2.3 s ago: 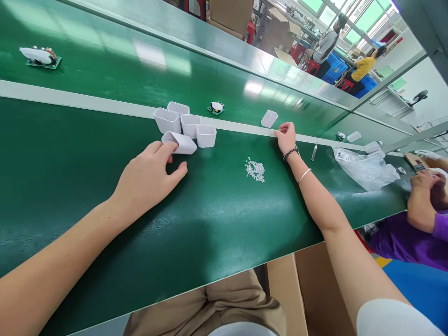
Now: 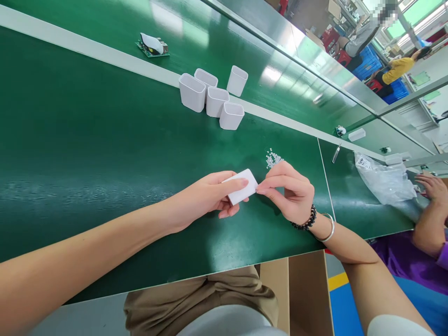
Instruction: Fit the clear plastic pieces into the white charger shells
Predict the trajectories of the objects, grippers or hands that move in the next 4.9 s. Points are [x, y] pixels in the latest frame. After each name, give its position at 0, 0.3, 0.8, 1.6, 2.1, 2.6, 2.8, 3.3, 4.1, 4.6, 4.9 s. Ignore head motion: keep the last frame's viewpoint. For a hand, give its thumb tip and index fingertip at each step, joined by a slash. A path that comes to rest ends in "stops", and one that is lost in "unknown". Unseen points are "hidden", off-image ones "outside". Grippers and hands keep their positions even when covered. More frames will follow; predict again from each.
white charger shell: [241, 187] [241, 187] [241, 187] [241, 193] [238, 190] [237, 193] [236, 193] [236, 193] [235, 199] stops
left hand: [252, 178]/[246, 198] [252, 179]/[244, 198] [253, 184]/[240, 194] [253, 191]/[239, 200] [253, 191]/[251, 184] [252, 205]/[248, 190] [251, 205]/[246, 189] [252, 207]/[248, 188] [249, 212]/[250, 192] [247, 216]/[248, 198] [248, 218]/[248, 200]
right hand: [261, 189]/[257, 193] [262, 190]/[257, 194] [255, 193]/[259, 192] [255, 201]/[261, 205] [255, 197]/[257, 204] [254, 203]/[256, 211] [252, 202]/[255, 210] [257, 204]/[259, 213] [252, 212]/[258, 218] [251, 215]/[255, 220] [252, 215]/[255, 221]

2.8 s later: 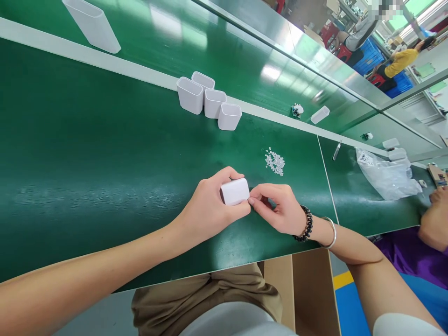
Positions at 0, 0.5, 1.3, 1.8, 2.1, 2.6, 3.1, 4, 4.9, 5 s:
white charger shell: [235, 192] [234, 192] [234, 198] [235, 199] [236, 199] [235, 197] [234, 196] [285, 122] [288, 98] [288, 98]
white charger shell: [190, 95] [190, 95] [190, 95] [190, 95] [190, 95] [190, 95] [190, 95] [190, 95] [189, 105] [190, 106]
left hand: [250, 203]/[245, 188] [251, 205]/[247, 187] [249, 210]/[249, 191] [247, 215]/[247, 196] [247, 216]/[247, 198] [247, 212]/[244, 196] [248, 212]/[244, 195] [235, 164]/[232, 154] [193, 129]/[189, 130] [195, 132]/[196, 123]
right hand: [251, 200]/[254, 208] [255, 203]/[258, 211] [252, 210]/[257, 216] [251, 213]/[254, 218] [251, 213]/[254, 219] [249, 211]/[258, 216] [249, 211]/[258, 216] [281, 140]/[287, 115] [280, 135]/[283, 125] [277, 141]/[275, 138]

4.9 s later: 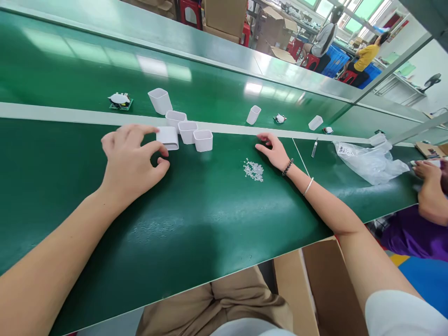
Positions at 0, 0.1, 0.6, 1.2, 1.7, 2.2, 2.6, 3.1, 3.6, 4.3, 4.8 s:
white charger shell: [167, 138] [168, 138] [160, 151] [202, 185] [215, 198] [215, 198] [215, 198] [216, 198] [216, 204] [214, 199] [213, 198]
left hand: [170, 158]/[167, 160] [172, 160]/[173, 152] [169, 154]/[161, 155] [200, 169]/[214, 182] [212, 181]/[223, 191] [213, 181]/[222, 191] [213, 181]/[223, 191] [213, 183]/[222, 190] [218, 189]/[224, 200] [219, 203]/[220, 201] [218, 203]/[219, 201]
right hand: [255, 146]/[257, 136] [252, 152]/[251, 149] [246, 159]/[248, 160] [239, 168]/[240, 171] [229, 194]/[223, 199] [227, 196]/[221, 201] [227, 197]/[222, 201] [227, 198]/[222, 203] [220, 211]/[230, 210] [223, 205]/[230, 211] [224, 205]/[229, 212]

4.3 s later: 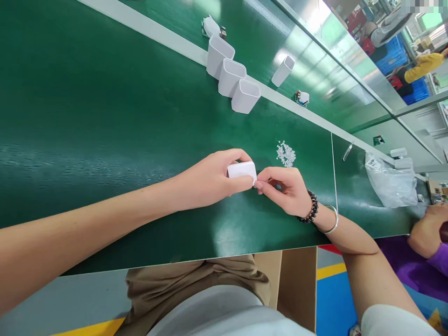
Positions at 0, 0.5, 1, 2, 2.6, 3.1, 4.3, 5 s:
white charger shell: [242, 173] [240, 173] [241, 172] [243, 176] [241, 175] [241, 178] [264, 167] [301, 12]
left hand: [253, 181]/[251, 178] [251, 180]/[250, 177] [252, 181]/[251, 176] [252, 184]/[255, 183] [252, 181]/[255, 182] [254, 182]/[250, 184] [259, 169]/[269, 152] [224, 122]/[240, 91]
right hand: [255, 184]/[259, 193] [255, 184]/[258, 193] [254, 183]/[258, 193] [258, 187]/[260, 196] [255, 186]/[258, 193] [253, 185]/[258, 192] [256, 179]/[249, 171] [283, 96]/[296, 75]

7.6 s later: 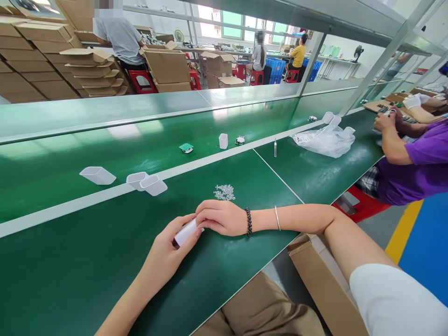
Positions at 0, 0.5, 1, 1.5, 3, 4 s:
left hand: [200, 229]/[200, 220] [201, 230]/[204, 220] [200, 232]/[204, 217] [202, 234]/[203, 216] [190, 225]/[194, 231] [195, 226]/[197, 234]

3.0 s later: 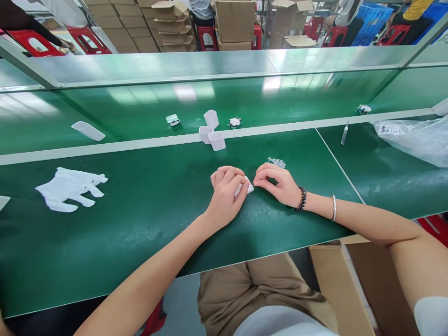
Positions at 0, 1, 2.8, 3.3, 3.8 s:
white charger shell: [244, 188] [243, 190] hidden hidden [251, 178]

